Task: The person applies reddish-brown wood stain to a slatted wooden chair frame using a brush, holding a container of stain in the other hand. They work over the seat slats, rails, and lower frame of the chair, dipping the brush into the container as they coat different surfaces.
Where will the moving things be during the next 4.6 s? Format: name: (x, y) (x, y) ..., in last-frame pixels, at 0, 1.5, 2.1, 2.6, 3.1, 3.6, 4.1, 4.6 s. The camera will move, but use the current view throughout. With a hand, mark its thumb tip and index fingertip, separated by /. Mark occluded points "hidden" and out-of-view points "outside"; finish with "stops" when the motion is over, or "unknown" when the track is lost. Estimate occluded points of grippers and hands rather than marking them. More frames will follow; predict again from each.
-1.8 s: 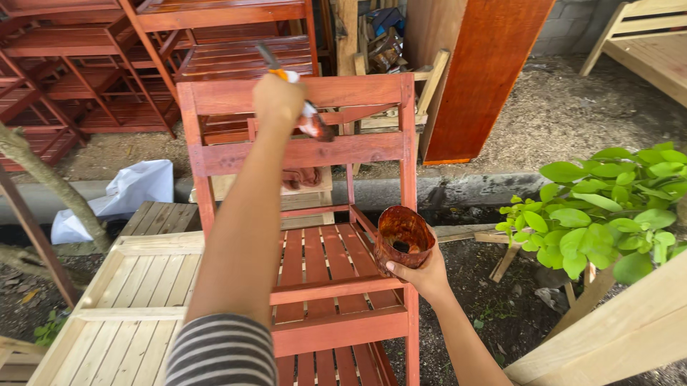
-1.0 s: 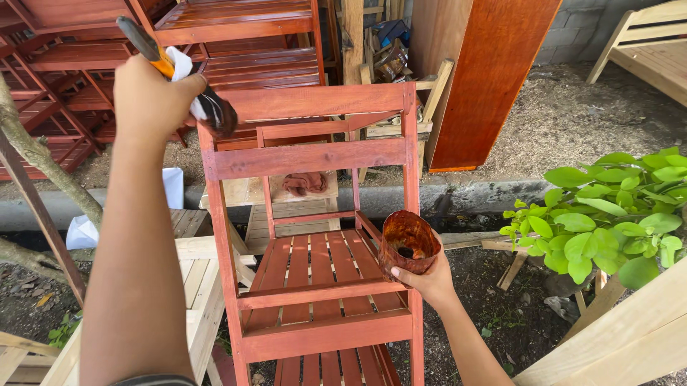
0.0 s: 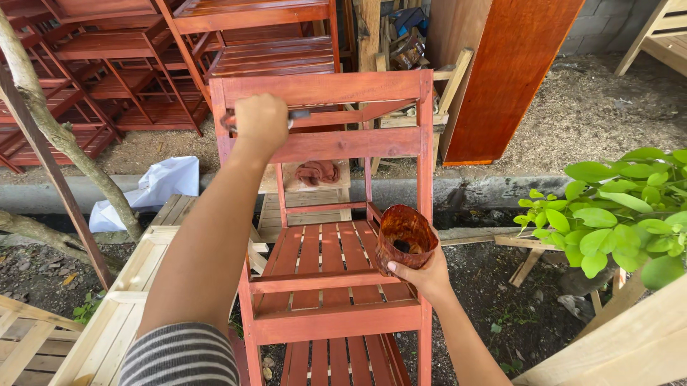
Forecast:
paintbrush with black and orange handle and white wrap: (263, 119) (271, 257) (322, 308) (302, 358) (316, 371) (279, 337) (292, 318) (346, 306)
reddish-brown stain container: (406, 240) (354, 283) (321, 330) (314, 370) (324, 381) (335, 344) (352, 328) (396, 324)
left hand: (278, 118)/(274, 120) (281, 259)/(275, 249) (320, 330)/(318, 306) (295, 379)/(299, 354) outside/(311, 367) (294, 342)/(280, 335) (310, 321)/(303, 317) (361, 306)/(356, 307)
right hand: (391, 265)/(416, 224) (349, 309)/(355, 258) (312, 359)/(313, 290) outside/(297, 333) outside/(309, 343) (324, 376)/(337, 308) (344, 363)/(351, 301) (386, 355)/(400, 295)

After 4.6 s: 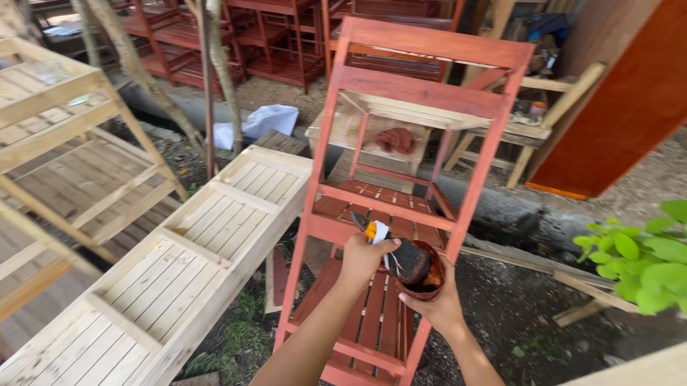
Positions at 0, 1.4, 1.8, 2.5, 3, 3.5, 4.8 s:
paintbrush with black and orange handle and white wrap: (383, 238) (414, 296) (417, 285) (445, 185) (458, 167) (440, 211) (448, 201)
reddish-brown stain container: (420, 274) (457, 335) (457, 334) (494, 298) (515, 300) (494, 290) (499, 280)
left hand: (395, 241)/(391, 243) (413, 290)/(417, 291) (423, 285)/(426, 282) (446, 177)/(449, 180) (460, 161)/(460, 167) (450, 208)/(445, 207) (459, 201)/(455, 202)
right hand: (402, 294)/(432, 253) (426, 336)/(483, 336) (426, 332)/(485, 331) (461, 302)/(521, 302) (480, 303)/(545, 301) (461, 294)/(524, 291) (466, 284)/(526, 278)

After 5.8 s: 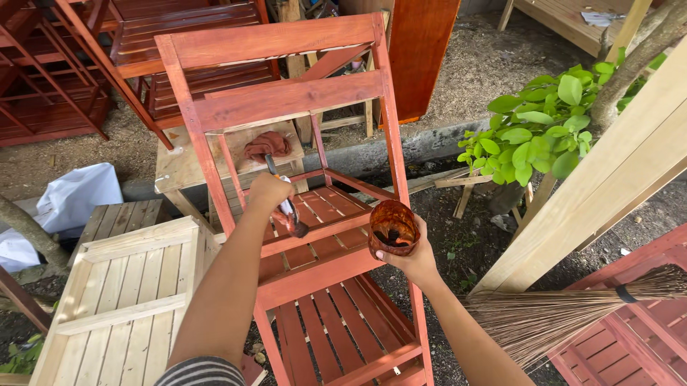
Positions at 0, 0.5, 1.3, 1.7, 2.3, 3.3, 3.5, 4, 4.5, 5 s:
paintbrush with black and orange handle and white wrap: (283, 202) (262, 206) (277, 222) (246, 186) (240, 157) (257, 201) (264, 233) (250, 204) (283, 268) (280, 262)
reddish-brown stain container: (393, 229) (386, 228) (392, 220) (399, 216) (387, 219) (375, 231) (375, 240) (382, 256) (379, 265) (373, 253)
left hand: (290, 194)/(286, 195) (268, 202)/(263, 196) (289, 227)/(288, 221) (279, 186)/(275, 180) (273, 156)/(262, 148) (288, 204)/(284, 202) (297, 226)/(296, 226) (261, 213)/(249, 207) (304, 279)/(302, 267) (302, 267)/(295, 252)
right hand: (377, 252)/(404, 213) (371, 252)/(397, 212) (375, 244)/(402, 204) (382, 240)/(411, 200) (371, 243)/(399, 202) (359, 257)/(385, 212) (360, 267)/(386, 221) (366, 285)/(395, 240) (364, 292)/(389, 250) (363, 280)/(381, 237)

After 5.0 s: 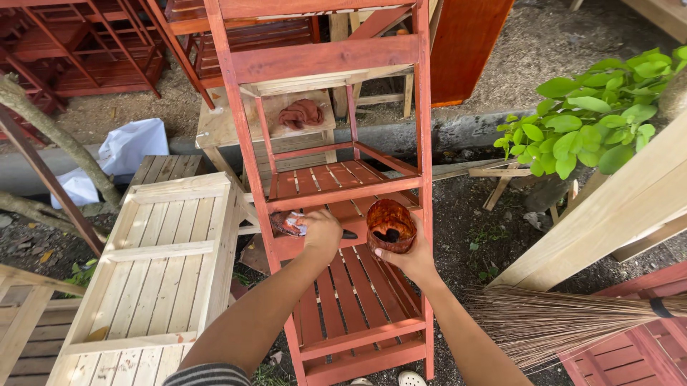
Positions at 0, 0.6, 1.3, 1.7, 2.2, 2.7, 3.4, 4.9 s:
paintbrush with black and orange handle and white wrap: (301, 225) (280, 229) (277, 227) (280, 219) (289, 202) (284, 218) (282, 203) (291, 207)
reddish-brown stain container: (391, 227) (408, 217) (403, 212) (399, 213) (416, 215) (408, 224) (408, 226) (402, 232)
left hand: (321, 233)/(316, 218) (300, 216)/(294, 213) (300, 225)/(295, 218) (291, 210)/(288, 208) (288, 215)/(289, 202) (285, 224)/(283, 216) (280, 211)/(275, 206) (292, 213)/(286, 214)
right hand: (376, 251)/(401, 213) (398, 242)/(416, 201) (395, 238)/(410, 195) (391, 238)/(405, 196) (405, 240)/(424, 199) (396, 250)/(416, 207) (398, 252)/(415, 210) (392, 258)/(411, 214)

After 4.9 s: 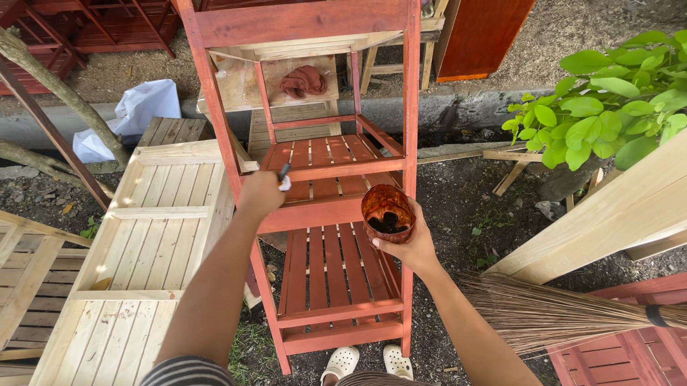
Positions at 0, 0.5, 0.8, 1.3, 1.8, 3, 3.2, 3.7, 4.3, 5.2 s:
paintbrush with black and orange handle and white wrap: (282, 180) (394, 174) (415, 173) (284, 182) (368, 175) (370, 201) (373, 205) (368, 195) (381, 178) (373, 167)
reddish-brown stain container: (388, 214) (432, 215) (447, 215) (434, 216) (447, 226) (463, 218) (460, 219) (454, 213) (469, 215) (460, 211)
left hand: (282, 187)/(277, 187) (386, 186)/(388, 181) (411, 182)/(412, 176) (282, 193)/(275, 187) (370, 188)/(359, 176) (372, 191)/(371, 193) (370, 193)/(379, 192) (370, 186)/(368, 189) (388, 176)/(381, 182) (378, 164)/(369, 165)
right hand: (374, 241)/(399, 197) (415, 237)/(448, 199) (431, 238)/(466, 201) (417, 236)/(452, 201) (427, 248)/(467, 212) (443, 240)/(481, 202) (440, 242)/(478, 205) (436, 238)/(473, 199) (449, 238)/(489, 202) (440, 232)/(479, 196)

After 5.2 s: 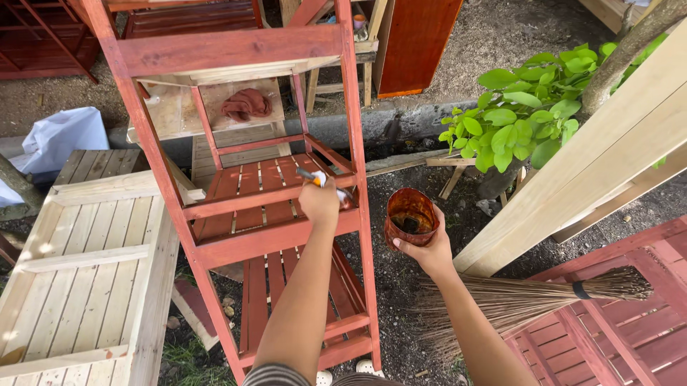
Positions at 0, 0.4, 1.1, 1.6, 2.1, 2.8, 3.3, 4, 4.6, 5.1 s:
paintbrush with black and orange handle and white wrap: (325, 184) (333, 187) (189, 217) (200, 242) (314, 279) (322, 257) (337, 276) (346, 311) (343, 328) (340, 311)
reddish-brown stain container: (411, 219) (402, 224) (386, 221) (400, 233) (407, 248) (414, 280) (404, 305) (419, 336) (419, 344) (413, 345)
left hand: (329, 181)/(321, 182) (341, 188)/(331, 185) (199, 215)/(183, 213) (211, 239)/(194, 234) (314, 269)/(311, 270) (321, 250)/(322, 252) (340, 267)/(335, 270) (358, 302)/(350, 295) (351, 321)/(340, 317) (349, 313)/(332, 310)
right hand: (396, 241)/(427, 203) (388, 246)/(416, 207) (374, 244)/(399, 204) (386, 254)/(412, 219) (396, 270)/(415, 232) (403, 305)/(427, 267) (386, 326)/(417, 292) (403, 359)/(432, 321) (405, 370)/(431, 329) (400, 369)/(424, 327)

